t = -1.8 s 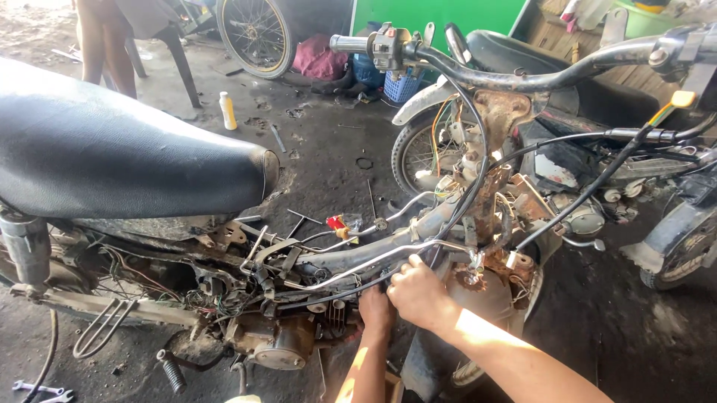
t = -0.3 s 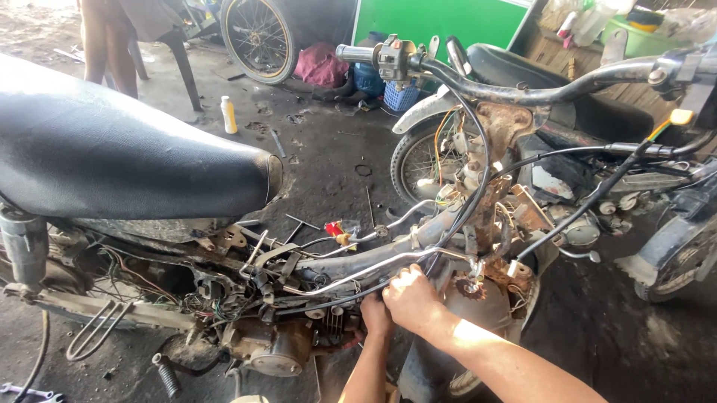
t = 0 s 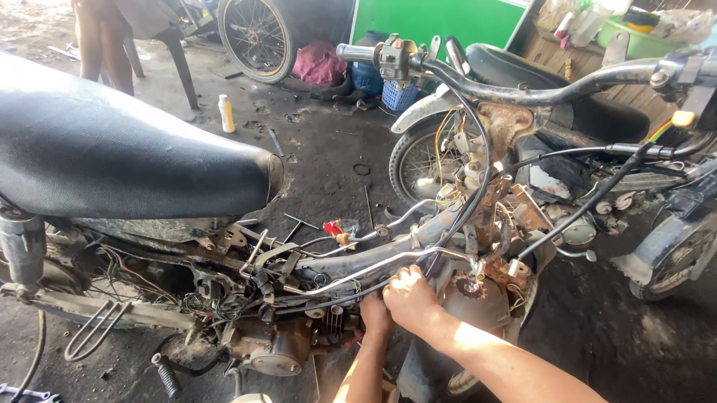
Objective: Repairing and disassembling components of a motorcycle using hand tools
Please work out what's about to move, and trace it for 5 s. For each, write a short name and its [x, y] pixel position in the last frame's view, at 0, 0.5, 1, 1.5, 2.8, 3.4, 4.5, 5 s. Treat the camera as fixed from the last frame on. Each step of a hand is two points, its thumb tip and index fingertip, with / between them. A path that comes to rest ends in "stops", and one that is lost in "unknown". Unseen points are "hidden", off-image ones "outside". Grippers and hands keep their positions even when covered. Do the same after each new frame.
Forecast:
grey plastic air filter box: hidden hidden hidden hidden [408, 297] [408, 297] [408, 297] [422, 290]
right hand: [395, 296]/[394, 296] [396, 300]/[395, 298] [395, 297]/[393, 293] [393, 296]/[392, 291] [410, 285]/[394, 272] [396, 268]/[393, 257] [411, 264]/[399, 261] [410, 273]/[413, 268]

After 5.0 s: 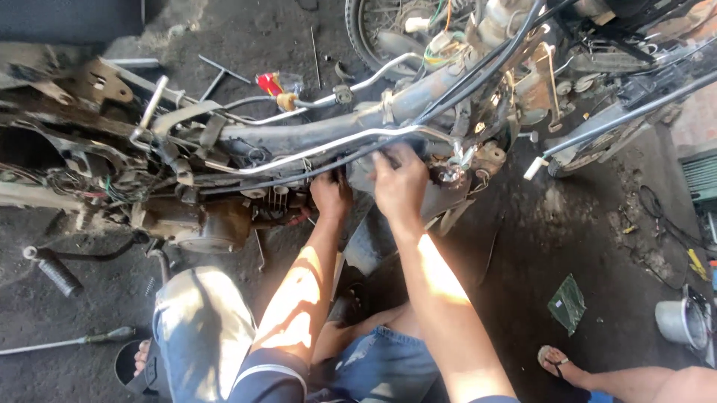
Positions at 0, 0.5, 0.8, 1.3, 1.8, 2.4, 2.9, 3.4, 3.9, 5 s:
grey plastic air filter box: [379, 168] [370, 170] [373, 167] [375, 165] [375, 137] [369, 141] stops
left hand: [336, 162]/[344, 171] [340, 175]/[337, 175] [344, 175]/[337, 172] [346, 171]/[341, 171] [341, 161]/[334, 156] [343, 154]/[335, 155] [343, 160]/[337, 155] [340, 160]/[334, 156] stops
right hand: [375, 154]/[378, 147] [370, 155]/[378, 155] [366, 147]/[379, 146] [367, 153]/[382, 148] [355, 135]/[377, 130] [352, 138]/[373, 132] [354, 143]/[375, 135] [352, 146]/[374, 131] [347, 150]/[384, 130] [350, 148]/[367, 137]

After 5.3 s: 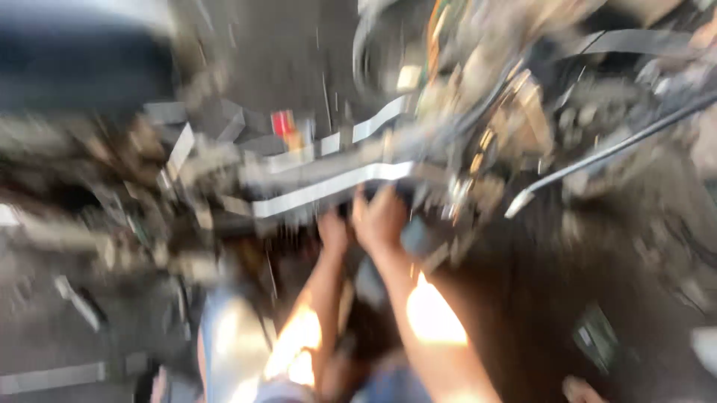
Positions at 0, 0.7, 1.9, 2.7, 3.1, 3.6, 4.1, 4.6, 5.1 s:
grey plastic air filter box: [384, 189] [379, 188] [379, 190] [376, 187] [373, 194] [382, 193] [382, 192] [381, 192] [395, 205]
left hand: [347, 209]/[343, 207] [354, 202]/[346, 203] [346, 195]/[339, 193] [341, 195]/[332, 183] [345, 198]/[341, 196] [344, 195]/[338, 190] [343, 198]/[339, 195] [344, 194]/[337, 195] [341, 210]/[338, 201]
right hand: [362, 189]/[376, 191] [360, 183]/[377, 181] [354, 183]/[370, 177] [350, 187]/[373, 171] [358, 188]/[375, 179] [357, 187]/[376, 180] [355, 189]/[370, 186] [356, 189]/[376, 180] [366, 238]/[370, 235]

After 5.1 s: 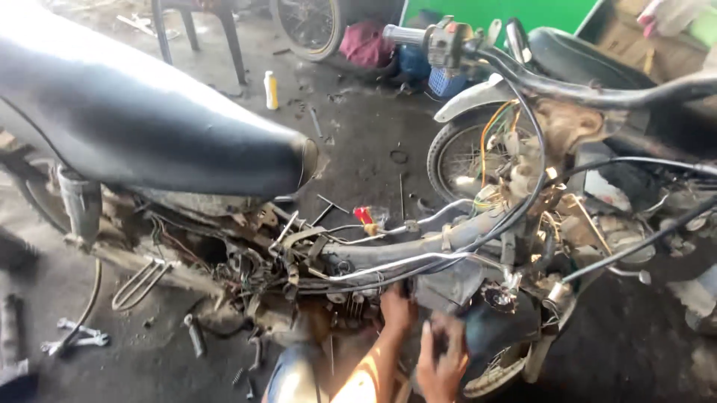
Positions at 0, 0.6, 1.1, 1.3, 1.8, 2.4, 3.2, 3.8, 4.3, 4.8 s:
left hand: [409, 297]/[407, 288] [414, 287]/[414, 288] [410, 297]/[408, 288] [411, 293]/[407, 283] [414, 286]/[413, 278] [412, 281]/[408, 275] [408, 349]/[414, 335] [476, 272]/[466, 238] [435, 271]/[449, 233] [432, 255]/[435, 231]
right hand: [429, 323]/[434, 321] [425, 307]/[422, 295] [403, 300]/[402, 283] [401, 300]/[402, 286] [402, 303]/[403, 285] [402, 301]/[405, 282] [411, 294]/[420, 306] [414, 302]/[418, 300] [406, 290]/[405, 287] [406, 272]/[409, 267]

